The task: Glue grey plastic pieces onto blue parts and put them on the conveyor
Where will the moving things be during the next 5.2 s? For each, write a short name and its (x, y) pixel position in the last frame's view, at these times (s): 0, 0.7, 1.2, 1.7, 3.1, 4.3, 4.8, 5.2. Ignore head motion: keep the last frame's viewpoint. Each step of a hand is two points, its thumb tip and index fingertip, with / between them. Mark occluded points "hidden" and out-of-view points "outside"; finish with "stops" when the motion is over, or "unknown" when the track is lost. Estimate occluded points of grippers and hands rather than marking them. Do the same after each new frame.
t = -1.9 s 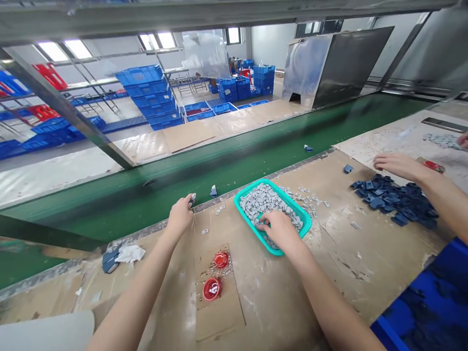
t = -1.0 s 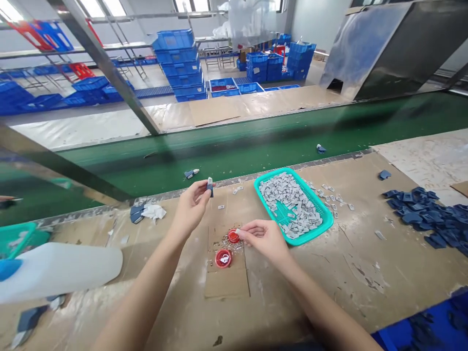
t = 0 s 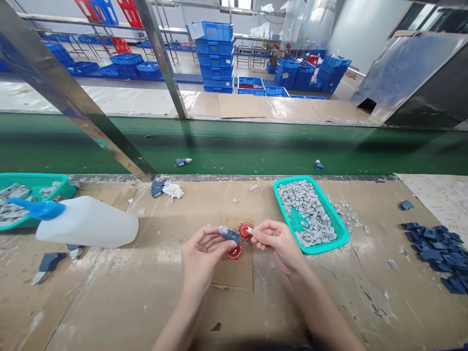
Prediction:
blue part with grey tip: (230, 234) (258, 233) (264, 228) (270, 229) (174, 162) stops
blue part with grey tip: (319, 165) (319, 165) (319, 165) (319, 165) (251, 170) (220, 236) (239, 235) (250, 236)
small grey plastic piece: (250, 230) (261, 239) (267, 231) (271, 236) hidden hidden hidden hidden
small grey plastic piece: hidden hidden hidden hidden (299, 211) (248, 230) (251, 237) (254, 240)
left hand: (235, 242)/(222, 234) (258, 244)/(250, 238) (263, 237)/(257, 231) (271, 243)/(264, 228) (250, 176)/(250, 168) (230, 243)/(221, 234) (247, 243)/(238, 232) (251, 247)/(246, 236)
right hand: (253, 232)/(253, 235) (260, 240)/(264, 235) (268, 234)/(267, 235) (271, 240)/(278, 228) (301, 208)/(298, 211) (251, 230)/(252, 233) (254, 237)/(254, 240) (255, 242)/(260, 242)

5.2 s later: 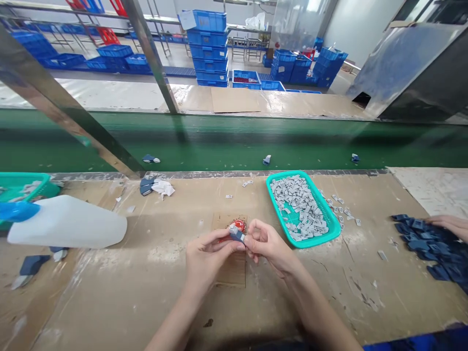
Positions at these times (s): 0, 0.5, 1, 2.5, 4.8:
blue part with grey tip: (237, 234) (220, 182) hidden (173, 165) hidden
blue part with grey tip: (267, 159) (267, 159) (267, 159) (198, 239) (136, 166)
blue part with grey tip: (355, 158) (355, 158) (355, 158) (355, 158) (259, 162)
left hand: (241, 245)/(236, 234) (220, 187)/(226, 178) (237, 157)/(234, 149) (213, 242)/(201, 234) (254, 164)/(257, 155)
right hand: (244, 240)/(250, 239) (289, 216)/(283, 213) (292, 207)/(285, 201) (242, 228)/(244, 230) (289, 223)/(284, 226)

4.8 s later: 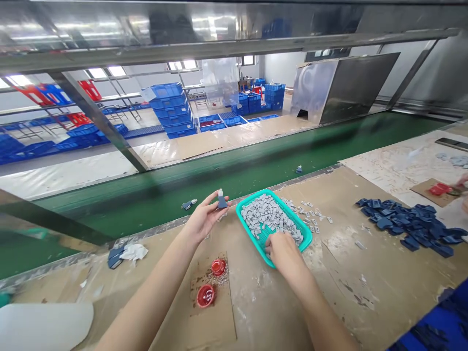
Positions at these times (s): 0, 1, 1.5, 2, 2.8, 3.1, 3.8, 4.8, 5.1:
blue part with grey tip: (221, 200) (128, 312) (138, 315) (157, 311) (194, 295) (205, 289) (196, 207) (168, 216) (168, 216)
blue part with grey tip: (299, 170) (299, 170) (299, 170) (299, 170) (299, 170) (299, 170) (299, 170) (201, 238) (173, 282)
small grey plastic piece: hidden (220, 277) (217, 272) (218, 272) (209, 289) (216, 290) hidden hidden hidden
left hand: (219, 202)/(222, 192) (146, 305)/(150, 290) (156, 312)/(159, 297) (172, 312)/(170, 299) (204, 299)/(199, 286) (212, 297)/(208, 282) (199, 211)/(201, 201) (197, 235)/(205, 225) (170, 277)/(180, 263)
right hand: (270, 247)/(266, 252) (221, 275)/(223, 277) (215, 272)/(224, 273) (215, 273)/(223, 274) (208, 289)/(217, 290) (211, 292)/(223, 284) (271, 245)/(274, 246) (257, 231)/(255, 235) (220, 265)/(225, 266)

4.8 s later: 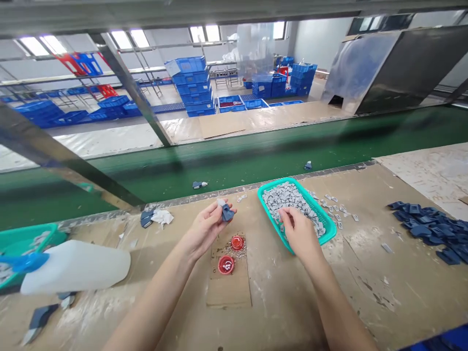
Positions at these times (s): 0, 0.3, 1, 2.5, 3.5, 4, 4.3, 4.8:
blue part with grey tip: (226, 211) (195, 246) (189, 261) (222, 255) (212, 181) (192, 179) hidden hidden
blue part with grey tip: (308, 166) (308, 166) (308, 166) (308, 166) (308, 166) (223, 181) (221, 196) (221, 196)
white glue bottle with blue nozzle: (73, 266) (73, 266) (73, 266) (73, 266) (73, 266) (73, 266) (73, 266) (115, 260)
small grey plastic piece: hidden (241, 240) (236, 242) (233, 255) hidden hidden hidden hidden
left hand: (222, 208)/(229, 200) (197, 241)/(205, 230) (194, 257)/(200, 243) (227, 259)/(225, 246) (210, 195)/(213, 176) (226, 185)/(225, 181) (191, 208)/(184, 193) (132, 261)/(101, 256)
right hand: (279, 214)/(275, 217) (241, 238)/(244, 241) (235, 241)/(241, 245) (233, 253)/(241, 258) (271, 219)/(268, 221) (289, 222)/(291, 214) (292, 231)/(289, 224) (297, 228)/(293, 219)

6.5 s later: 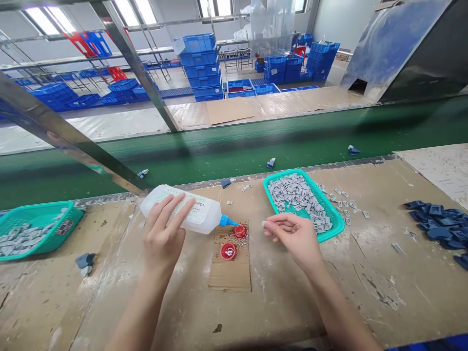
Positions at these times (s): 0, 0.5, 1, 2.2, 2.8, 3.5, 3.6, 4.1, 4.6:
blue part with grey tip: (227, 182) (227, 182) (227, 182) (230, 230) (246, 228) (212, 165) (200, 169) stops
blue part with grey tip: (271, 162) (271, 162) (271, 162) (271, 162) (271, 162) (271, 162) (265, 167) (228, 194) (180, 229)
white glue bottle with blue nozzle: (186, 210) (145, 220) (121, 225) stops
small grey plastic piece: (264, 224) (242, 230) (241, 230) (243, 230) (249, 234) hidden hidden hidden hidden
left hand: (172, 221)/(193, 200) (165, 228)/(143, 217) (169, 231)/(158, 220) (238, 234)/(233, 226) (250, 243)/(248, 222) (210, 169)/(208, 160) (197, 168)/(191, 159) (190, 184)/(193, 176) (187, 231)/(191, 224)
right hand: (266, 223)/(267, 223) (243, 228)/(247, 231) (243, 230)/(246, 232) (246, 231)/(247, 233) (247, 234)/(246, 227) (293, 219)/(293, 222) (295, 215)/(294, 217) (270, 218)/(266, 220) (247, 228)/(240, 226)

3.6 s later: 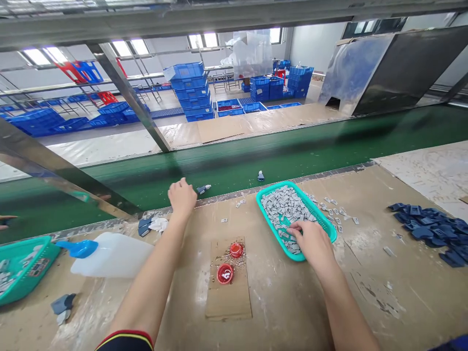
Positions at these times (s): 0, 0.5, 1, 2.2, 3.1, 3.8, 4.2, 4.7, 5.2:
blue part with grey tip: (247, 188) (218, 217) (177, 257) (211, 267) (230, 249) (190, 193) stops
blue part with grey tip: (260, 175) (260, 175) (260, 175) (260, 175) (260, 175) (163, 198) (173, 186) (206, 240) (201, 259)
small grey plastic piece: hidden hidden hidden hidden hidden hidden hidden (250, 243) (239, 248)
left hand: (192, 188)/(186, 179) (185, 205)/(188, 197) (184, 257)/(187, 248) (222, 269)/(217, 259) (238, 256)/(238, 235) (190, 189)/(186, 186) (182, 189)/(179, 187) (210, 246)/(203, 235) (206, 267)/(199, 257)
right hand: (292, 229)/(291, 231) (266, 235)/(262, 237) (245, 247)/(238, 245) (240, 248)/(241, 251) (243, 248)/(245, 251) unknown

